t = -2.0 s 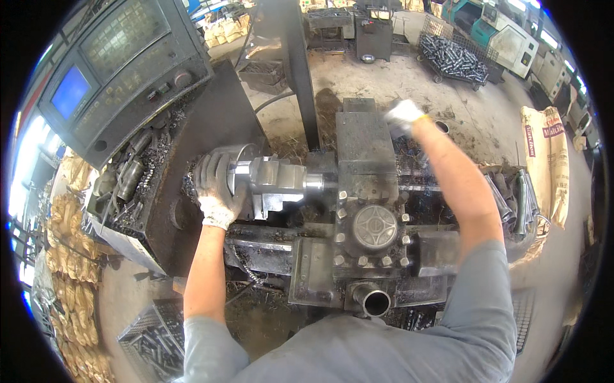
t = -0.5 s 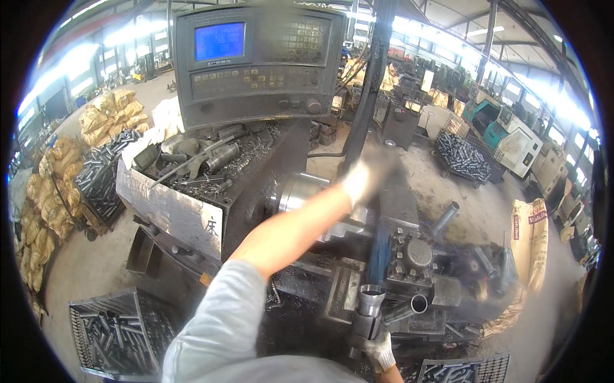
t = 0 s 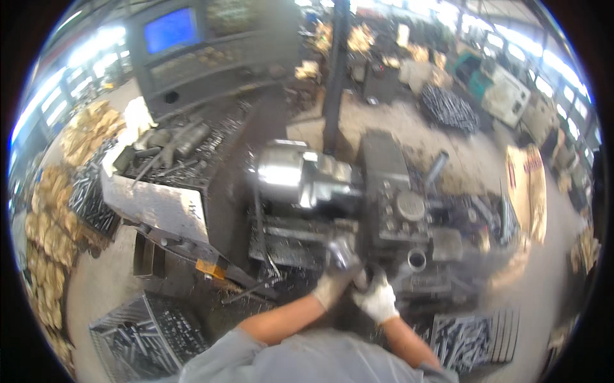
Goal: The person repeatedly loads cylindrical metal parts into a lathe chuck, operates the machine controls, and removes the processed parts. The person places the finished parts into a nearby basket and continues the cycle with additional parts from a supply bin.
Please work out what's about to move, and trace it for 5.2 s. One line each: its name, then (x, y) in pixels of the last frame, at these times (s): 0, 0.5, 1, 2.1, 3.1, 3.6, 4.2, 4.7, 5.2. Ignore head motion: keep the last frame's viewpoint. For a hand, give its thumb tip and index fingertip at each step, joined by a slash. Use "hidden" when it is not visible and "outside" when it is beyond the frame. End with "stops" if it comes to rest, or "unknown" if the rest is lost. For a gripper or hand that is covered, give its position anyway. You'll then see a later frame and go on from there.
steel tube: (410, 265) (410, 265) (410, 265) (369, 162) (357, 179) (364, 185) (364, 185) hidden hidden
split steel clamping sleeve: (345, 260) (331, 261) (326, 281) (373, 162) (343, 178) (343, 178) hidden hidden hidden
left hand: (360, 275)/(351, 262) (330, 253)/(330, 258) (311, 254)/(333, 260) (335, 143)/(329, 130) (202, 280)/(209, 284) (250, 113)/(239, 85) (292, 340)/(283, 335) outside outside
right hand: (349, 291)/(371, 268) (338, 293)/(336, 296) (418, 301)/(431, 285) (391, 168)/(384, 152) (380, 173)/(378, 152) (375, 274)/(372, 265) (325, 317)/(317, 309) outside outside

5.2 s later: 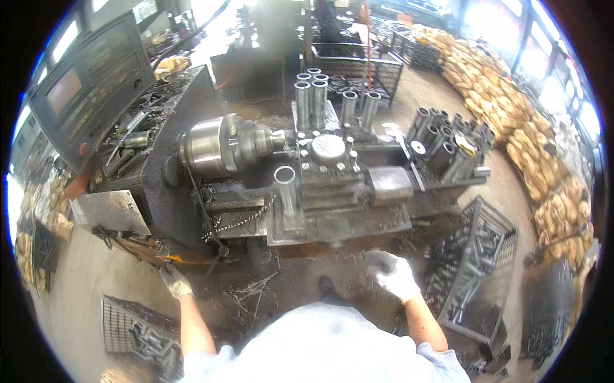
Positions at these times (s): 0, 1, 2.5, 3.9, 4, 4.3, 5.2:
steel tube: (280, 141) (280, 141) (283, 144) (343, 209) stops
steel tube: (287, 193) (287, 193) (287, 193) (287, 193) (288, 192) (267, 188) (244, 135)
left hand: (164, 262)/(161, 264) (199, 238)/(199, 238) (230, 120)/(220, 116) (280, 217)/(270, 204) (290, 214)/(275, 196) (271, 188)/(258, 181) (235, 159)/(217, 130)
right hand: (370, 269)/(370, 255) (294, 129)/(295, 130) (295, 155)/(299, 156) (325, 236)/(331, 224) (329, 231)/(337, 221) (318, 259)/(317, 245) (274, 155)/(264, 124)

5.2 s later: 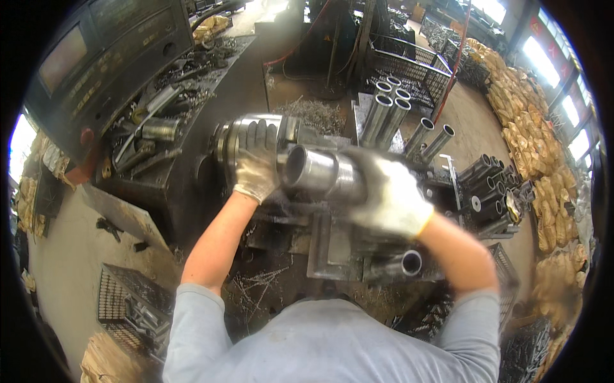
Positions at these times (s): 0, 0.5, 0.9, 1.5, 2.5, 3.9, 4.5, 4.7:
steel tube: (324, 173) (344, 161) (340, 156) (345, 157) (345, 157) hidden hidden hidden
split steel clamping sleeve: (347, 180) (326, 157) (327, 154) (327, 154) hidden hidden hidden hidden
left hand: (285, 168)/(269, 128) (275, 173)/(274, 143) (182, 280)/(192, 283) (164, 258)/(152, 257) (298, 346)/(288, 340) outside outside outside
right hand: (352, 201)/(347, 155) (351, 179)/(349, 161) (345, 172)/(341, 156) (448, 192)/(452, 176) (388, 268)/(391, 258) outside unknown

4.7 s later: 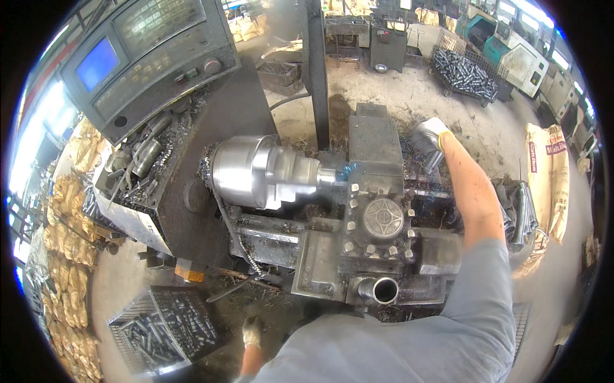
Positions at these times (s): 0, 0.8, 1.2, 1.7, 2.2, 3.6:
steel tube: (328, 176) (324, 174) (342, 175) (305, 241) (352, 316) hidden
steel tube: (377, 290) (377, 290) (377, 290) (377, 290) (377, 290) (292, 259)
split steel clamping sleeve: (313, 174) (313, 174) (317, 174) (299, 248) (290, 282) (296, 252)
left hand: (258, 317)/(259, 316) (259, 206)/(239, 174) (262, 176)/(246, 144) (303, 248)/(296, 221) (284, 256)/(301, 261) (278, 238)/(301, 233)
right hand: (405, 142)/(406, 146) (333, 190)/(337, 175) (356, 186)/(363, 179) (326, 273)/(337, 230) (358, 350)/(369, 343) (285, 274)/(306, 250)

